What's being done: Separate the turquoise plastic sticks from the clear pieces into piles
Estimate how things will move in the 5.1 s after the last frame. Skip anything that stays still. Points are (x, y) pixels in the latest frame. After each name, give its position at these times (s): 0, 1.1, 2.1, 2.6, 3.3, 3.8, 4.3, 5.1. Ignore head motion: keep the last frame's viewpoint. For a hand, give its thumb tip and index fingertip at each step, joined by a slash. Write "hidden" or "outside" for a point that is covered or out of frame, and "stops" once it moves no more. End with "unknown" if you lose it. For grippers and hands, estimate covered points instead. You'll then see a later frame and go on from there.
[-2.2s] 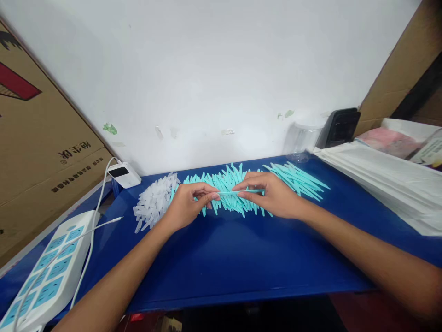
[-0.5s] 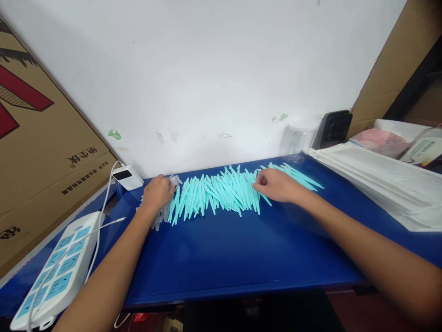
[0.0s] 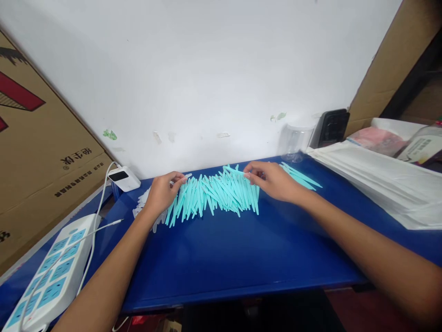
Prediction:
turquoise plastic stick: (243, 174) (244, 184) hidden hidden hidden hidden hidden hidden
turquoise plastic stick: hidden hidden (256, 201) (267, 195) (242, 180) (228, 184) (231, 191) hidden
clear plastic cap: (186, 176) (205, 185) hidden hidden hidden hidden hidden hidden
clear plastic cap: hidden hidden hidden hidden (193, 179) (206, 185) (214, 191) hidden
left hand: (186, 179)/(186, 180) (208, 189)/(210, 183) (171, 189)/(167, 190) (175, 190)/(171, 193) (194, 181)/(195, 175) (204, 186)/(200, 185) (214, 193)/(210, 191) (173, 185)/(169, 185)
right hand: (246, 175)/(246, 179) (242, 184)/(239, 186) (257, 195)/(264, 199) (260, 187)/(268, 190) (241, 182)/(241, 184) (237, 188)/(233, 190) (234, 193)/(232, 199) (257, 189)/(266, 195)

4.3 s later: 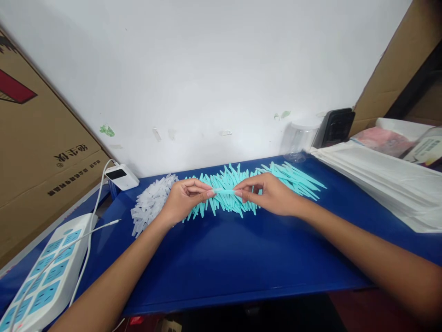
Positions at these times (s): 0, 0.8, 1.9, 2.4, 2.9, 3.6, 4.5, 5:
small bunch of turquoise sticks: hidden hidden (266, 170) (269, 176) (268, 180) (268, 181) (251, 168) (247, 170)
clear plastic cap: hidden hidden hidden hidden hidden hidden (187, 177) (195, 181)
left hand: (216, 192)/(211, 191) (173, 184)/(168, 184) (167, 188)/(167, 186) (167, 192)/(168, 191) (166, 192)/(166, 191) (168, 189)/(168, 190) (192, 182)/(189, 188) (197, 182)/(190, 195)
right hand: (237, 193)/(235, 199) (259, 189)/(269, 195) (262, 173)/(264, 176) (258, 186)/(268, 190) (263, 191)/(272, 195) (265, 193)/(274, 194) (248, 173)/(265, 182) (244, 177)/(257, 187)

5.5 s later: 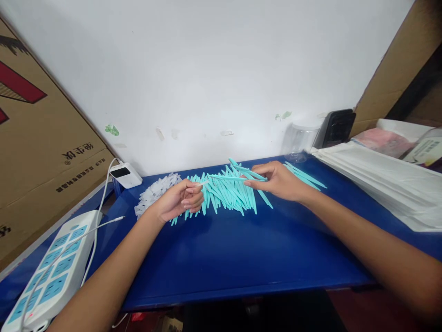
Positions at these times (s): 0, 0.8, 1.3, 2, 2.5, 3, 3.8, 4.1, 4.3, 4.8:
small bunch of turquoise sticks: (247, 172) (249, 174) (244, 181) (274, 159) (286, 162) (265, 168) (261, 167) (257, 167) (256, 166) (246, 180)
clear plastic cap: hidden hidden hidden hidden hidden hidden hidden (179, 179) (195, 182) (211, 190)
left hand: (200, 184)/(187, 195) (201, 188)/(187, 196) (207, 189)/(194, 201) (199, 175)/(194, 188) (194, 176)/(191, 187) (177, 185)/(172, 188) (176, 195)/(171, 198) (189, 187)/(187, 185) (199, 187)/(198, 184) (213, 194)/(211, 193)
right hand: (245, 185)/(258, 191) (246, 178)/(239, 175) (241, 185)/(235, 183) (273, 163)/(273, 164) (287, 166)/(293, 169) (263, 169)/(274, 180) (257, 168)/(266, 181) (253, 170)/(265, 182) (249, 171)/(259, 182) (243, 185)/(250, 195)

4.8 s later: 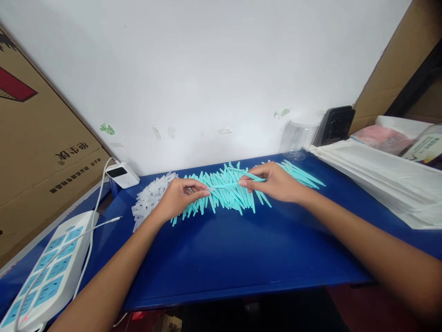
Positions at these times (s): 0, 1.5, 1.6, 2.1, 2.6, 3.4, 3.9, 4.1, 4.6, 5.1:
small bunch of turquoise sticks: (244, 179) (283, 159) (276, 161) hidden hidden hidden hidden hidden hidden hidden
small bunch of turquoise sticks: hidden hidden hidden (265, 186) (261, 170) (244, 171) (241, 170) (241, 169) (238, 172) (234, 179)
clear plastic cap: hidden hidden hidden hidden hidden (187, 177) (201, 174) (201, 173) (205, 176) (215, 185)
left hand: (211, 193)/(209, 192) (192, 181)/(190, 181) (181, 181)/(178, 180) (171, 191)/(162, 193) (170, 205)/(163, 202) (195, 181)/(193, 178) (198, 178)/(201, 177) (192, 179)/(201, 176) (194, 181)/(205, 179) (204, 195)/(221, 191)
right hand: (241, 184)/(248, 194) (280, 163)/(284, 165) (267, 167)/(274, 169) (261, 190)/(272, 192) (263, 178)/(263, 181) (242, 179)/(252, 181) (244, 174)/(253, 182) (244, 174)/(254, 184) (242, 178)/(255, 188) (236, 187)/(248, 194)

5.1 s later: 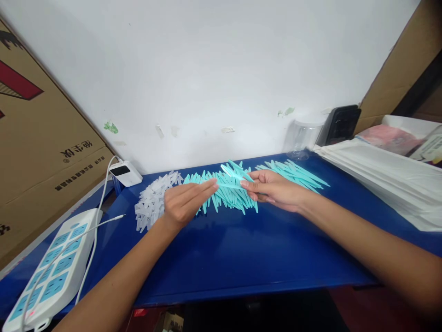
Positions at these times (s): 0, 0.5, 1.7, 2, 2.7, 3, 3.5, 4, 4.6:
small bunch of turquoise sticks: (238, 178) (261, 157) (272, 159) (271, 159) (246, 171) (246, 182) (243, 185) (246, 182) (284, 156)
clear plastic cap: hidden hidden hidden (167, 223) (201, 185) (214, 189) (216, 193) (219, 186) hidden
left hand: (207, 194)/(225, 190) (190, 171)/(191, 165) (175, 219)/(167, 216) (173, 222)/(167, 220) (206, 191)/(207, 186) (215, 197)/(213, 193) (217, 199)/(215, 197) (217, 188)/(215, 184) (167, 178)/(164, 180)
right hand: (240, 186)/(252, 194) (257, 161)/(266, 164) (270, 161)/(277, 164) (269, 162)/(275, 165) (249, 179)/(256, 188) (245, 189)/(245, 188) (243, 193)/(242, 193) (244, 184)/(246, 188) (284, 160)/(286, 162)

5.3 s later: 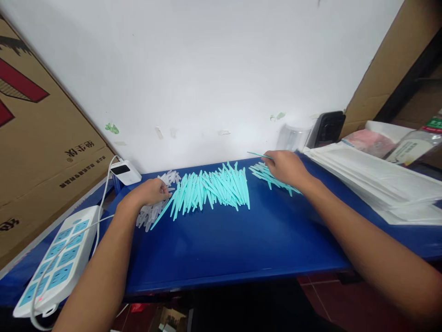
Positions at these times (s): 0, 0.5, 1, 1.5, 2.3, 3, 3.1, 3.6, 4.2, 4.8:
small bunch of turquoise sticks: (264, 157) (244, 170) (226, 184) (230, 180) (230, 189) hidden hidden hidden hidden hidden
small bunch of turquoise sticks: hidden hidden hidden hidden hidden (245, 189) (246, 191) (244, 176) (238, 169) (236, 170)
clear plastic cap: hidden (192, 178) (209, 179) (208, 180) (218, 189) hidden hidden hidden hidden hidden
left hand: (171, 197)/(166, 199) (196, 175)/(193, 177) (208, 178)/(206, 176) (208, 178)/(207, 179) (218, 189)/(215, 191) (166, 187)/(159, 189) (169, 187)/(161, 189) (169, 186)/(162, 188) (166, 187)/(162, 187) (174, 187)/(171, 191)
right hand: (265, 159)/(266, 165) (245, 167)/(239, 178) (232, 189)/(230, 192) (235, 183)/(235, 188) (230, 193)/(234, 202) (238, 186)/(251, 192) (239, 190)/(253, 195) (250, 181)/(255, 184) (244, 173)/(252, 179) (242, 174)/(249, 180)

